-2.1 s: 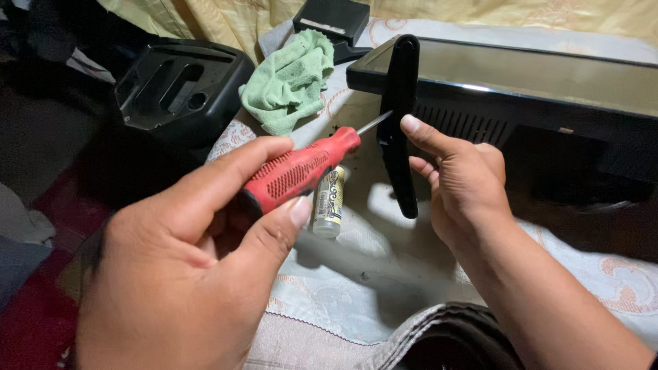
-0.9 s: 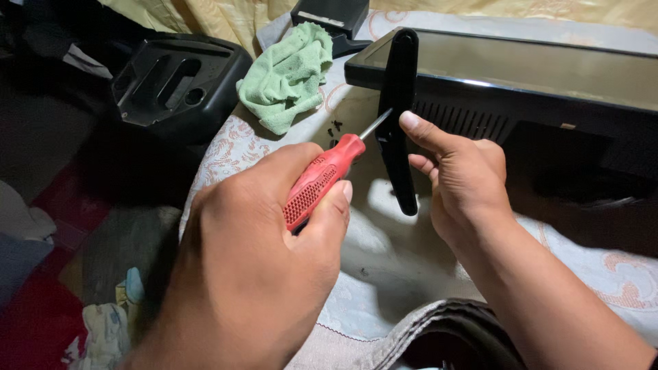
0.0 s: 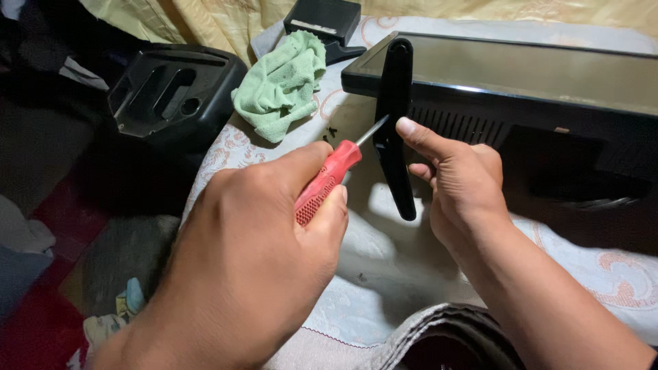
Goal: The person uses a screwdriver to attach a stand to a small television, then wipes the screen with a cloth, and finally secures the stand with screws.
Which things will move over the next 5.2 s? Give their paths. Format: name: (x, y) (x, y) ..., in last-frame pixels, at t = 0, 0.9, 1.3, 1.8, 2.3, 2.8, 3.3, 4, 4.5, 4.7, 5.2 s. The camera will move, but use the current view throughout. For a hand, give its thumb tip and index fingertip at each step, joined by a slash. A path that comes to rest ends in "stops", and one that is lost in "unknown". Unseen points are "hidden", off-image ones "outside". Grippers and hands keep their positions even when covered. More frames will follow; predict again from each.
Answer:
red-handled screwdriver: (335, 168) (256, 162) (240, 180) (266, 161) hidden hidden hidden (273, 155) (273, 155) (273, 155) (274, 167)
small black screw: hidden hidden hidden hidden hidden hidden (331, 113) (346, 169) (375, 174) (384, 167) (409, 145)
left hand: (336, 188)/(328, 195) (276, 183)/(278, 157) (244, 196)/(242, 183) (275, 181)/(261, 153) (300, 132)/(302, 128) (320, 129)/(333, 120) (325, 116)/(327, 120) (336, 175)/(336, 176) (345, 178)/(336, 173) (278, 166)/(266, 162) (278, 189)/(262, 195)
right hand: (407, 127)/(408, 135) (408, 119)/(410, 126) (404, 123)/(402, 129) (404, 129)/(395, 144) (417, 127)/(401, 159) (411, 154)/(410, 171) (411, 155)/(411, 166) (357, 169)/(355, 186) (387, 169)/(379, 177) (401, 169)/(397, 178) (416, 165)/(409, 169)

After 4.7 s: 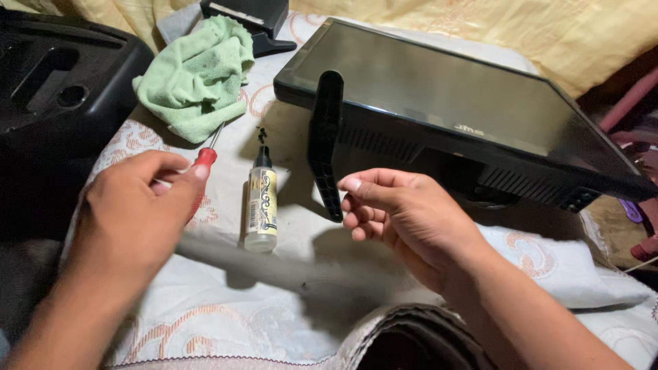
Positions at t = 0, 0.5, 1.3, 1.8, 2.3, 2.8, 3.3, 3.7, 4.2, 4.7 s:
red-handled screwdriver: (203, 166) (198, 174) (298, 235) (316, 228) (328, 240) (296, 260) (284, 245) (286, 235) (287, 228) (286, 228)
small black screw: (334, 178) (360, 156) (407, 118) (411, 120) (402, 121) (341, 153) (318, 153) hidden hidden hidden
left hand: (205, 175)/(187, 169) (203, 200)/(181, 206) (278, 269)/(279, 262) (303, 255)/(295, 261) (290, 263)/(320, 289) (293, 290)/(292, 279) (281, 270)/(286, 268) (286, 252)/(293, 263) (284, 248)/(295, 254) (286, 246)/(293, 248)
right hand: (351, 180)/(346, 189) (366, 177)/(357, 180) (428, 110)/(401, 114) (431, 114)/(405, 115) (417, 113)/(392, 123) (346, 144)/(332, 155) (320, 153)/(312, 162) (320, 157)/(310, 166) (319, 164)/(307, 176) (318, 166)/(309, 177)

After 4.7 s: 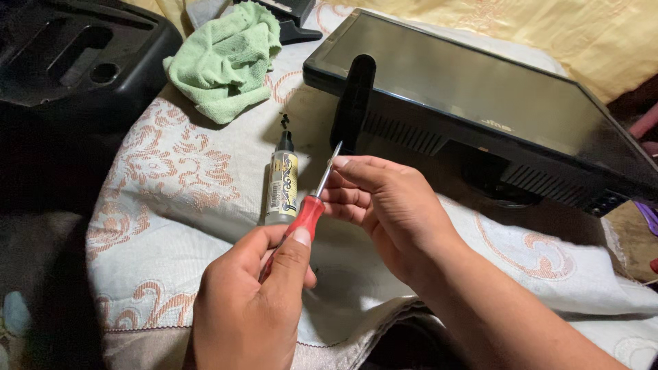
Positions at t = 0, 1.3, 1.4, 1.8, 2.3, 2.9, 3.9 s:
red-handled screwdriver: (306, 216) (300, 211) (301, 212) (298, 213) (294, 222) (308, 214) (302, 213)
left hand: (304, 234)/(310, 238) (314, 246)/(290, 197) (317, 249)/(290, 199) (232, 255)/(303, 286) (280, 281)/(270, 249) (257, 263)/(315, 275) (258, 262)/(289, 251)
right hand: (340, 157)/(330, 168) (311, 169)/(323, 199) (312, 170)/(317, 195) (322, 178)/(308, 188) (300, 179)/(316, 208) (324, 168)/(310, 185) (325, 168)/(308, 186)

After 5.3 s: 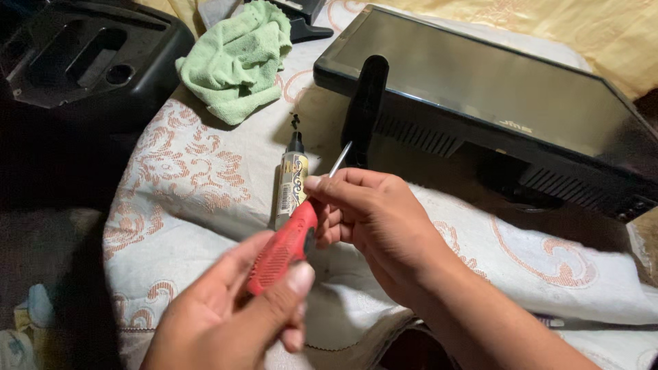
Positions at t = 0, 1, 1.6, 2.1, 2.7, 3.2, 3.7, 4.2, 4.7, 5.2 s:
red-handled screwdriver: (303, 217) (314, 214) (311, 216) (303, 202) (310, 203) (236, 201) (244, 142) (261, 142) stops
light green cloth: (235, 62) (235, 62) (235, 62) (235, 62) (235, 62) (235, 62) (235, 62) (244, 55) outside (576, 5)
left hand: (290, 275)/(287, 240) (259, 246)/(331, 263) (279, 247)/(302, 230) (287, 209)/(303, 244) (317, 234)/(304, 194) (235, 230)/(229, 204) (251, 157)/(240, 134) (235, 106)/(200, 51) (198, 18)/(197, 10) outside
right hand: (314, 177)/(313, 200) (331, 172)/(312, 183) (319, 161)/(329, 200) (417, 116)/(429, 83) (421, 126)/(431, 94) (426, 124)/(446, 91) (407, 142)/(404, 145) (422, 136)/(415, 144) (455, 102)/(444, 104) outside

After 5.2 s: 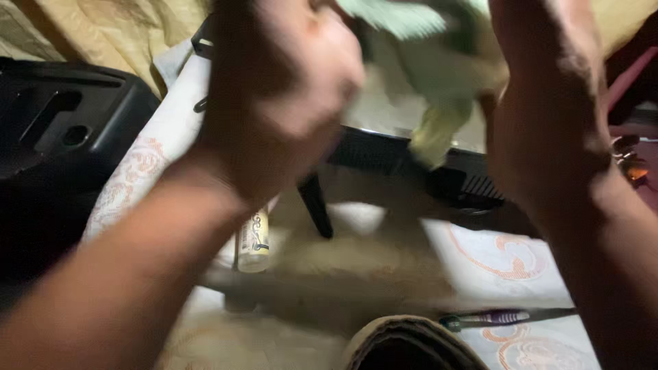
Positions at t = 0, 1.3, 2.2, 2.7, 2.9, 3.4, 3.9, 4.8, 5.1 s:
light green cloth: (432, 51) (300, 66) (524, 110) (502, 114) (503, 96) (459, 67) (402, 33) (351, 40) (329, 38)
left hand: (329, 29)/(338, 4) (326, 139)/(299, 143) (329, 140)/(298, 144) (328, 144)/(295, 142) (329, 145)/(296, 142) (319, 148)/(288, 145) (320, 147)/(287, 140) (354, 102)/(318, 107) (331, 113)/(322, 112)
right hand: outside (310, 91)/(304, 85) (509, 116)/(517, 106) (494, 120)/(495, 106) (492, 102)/(493, 93) (423, 79)/(438, 62) (351, 90)/(350, 69) (324, 63)/(332, 48) (305, 83)/(308, 78)

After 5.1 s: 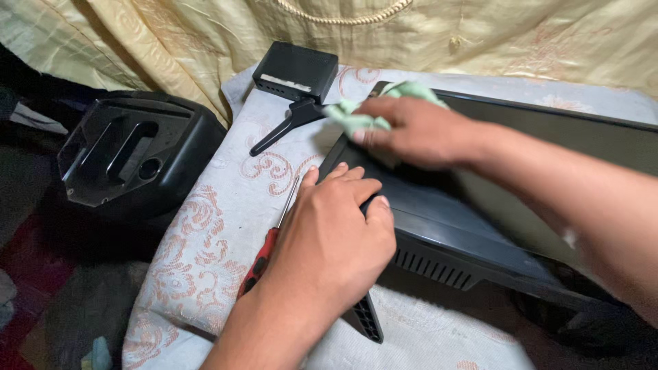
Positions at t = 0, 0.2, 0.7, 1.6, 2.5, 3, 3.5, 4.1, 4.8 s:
light green cloth: (382, 111) (369, 127) (401, 110) (527, 129) (425, 152) (513, 172) (544, 176) (501, 146) (386, 133)
left hand: (381, 202)/(371, 186) (370, 209)/(370, 189) (381, 219)/(317, 156) (371, 246)/(289, 173) (375, 244)/(292, 171) (372, 246)/(288, 175) (373, 246)/(292, 173) stops
right hand: (356, 139)/(362, 122) (353, 159)/(338, 133) (371, 133)/(376, 106) (492, 135)/(503, 113) (375, 178)/(386, 150) (473, 190)/(485, 158) (491, 189)/(507, 159) (452, 159)/(465, 131) (354, 163)/(356, 139)

